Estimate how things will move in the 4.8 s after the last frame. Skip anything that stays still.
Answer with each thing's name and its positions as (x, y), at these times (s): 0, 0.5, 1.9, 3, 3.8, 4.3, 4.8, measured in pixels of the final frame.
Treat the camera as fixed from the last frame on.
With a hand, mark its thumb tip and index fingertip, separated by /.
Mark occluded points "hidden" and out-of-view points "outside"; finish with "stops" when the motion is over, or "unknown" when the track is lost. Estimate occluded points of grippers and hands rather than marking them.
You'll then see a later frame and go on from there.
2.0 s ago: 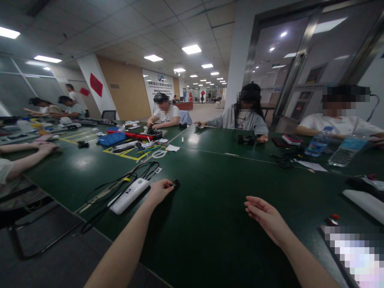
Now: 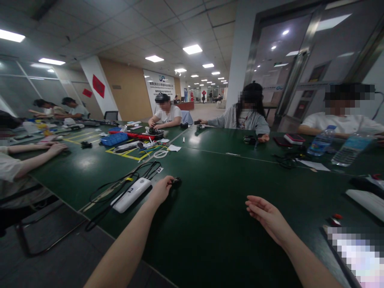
small black plastic mount: (177, 182) (177, 183) (234, 207) stops
left hand: (170, 186)/(174, 180) (170, 184)/(174, 180) (229, 212)/(234, 204) (229, 212)/(229, 196) (229, 213)/(230, 196) (229, 212)/(234, 203) (227, 213)/(234, 208)
right hand: (252, 203)/(248, 197) (251, 204)/(248, 197) (254, 205)/(250, 197) (242, 216)/(237, 208) (249, 203)/(246, 200) (260, 197)/(256, 195) (254, 198)/(251, 196)

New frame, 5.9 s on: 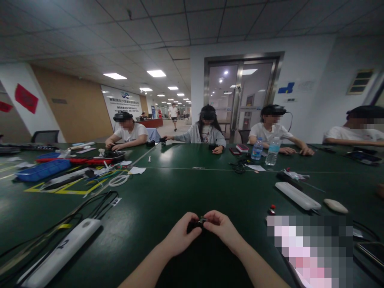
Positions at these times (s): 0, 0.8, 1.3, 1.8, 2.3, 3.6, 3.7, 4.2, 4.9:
small black plastic mount: (200, 222) (203, 228) (137, 219) (133, 220) stops
left hand: (199, 230)/(201, 223) (202, 237)/(203, 232) (138, 223)/(139, 218) (132, 220)/(133, 216) (131, 217)/(125, 220) (126, 226)/(129, 219) (126, 226)/(130, 219) (131, 225)/(132, 218) (131, 225)/(131, 219)
right hand: (205, 224)/(204, 220) (209, 216)/(207, 213) (213, 214)/(210, 211) stops

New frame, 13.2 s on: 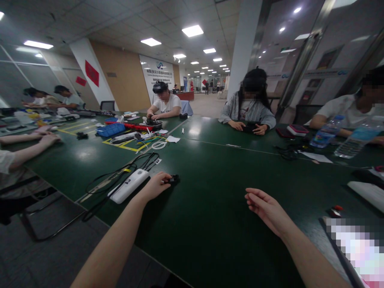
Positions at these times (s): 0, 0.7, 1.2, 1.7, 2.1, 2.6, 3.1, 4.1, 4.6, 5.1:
left hand: (169, 185)/(172, 180) (171, 183)/(173, 178) (172, 182)/(172, 177) (172, 182)/(172, 177) (172, 181)/(172, 177) (172, 180)/(172, 176) (171, 179)/(173, 176) stops

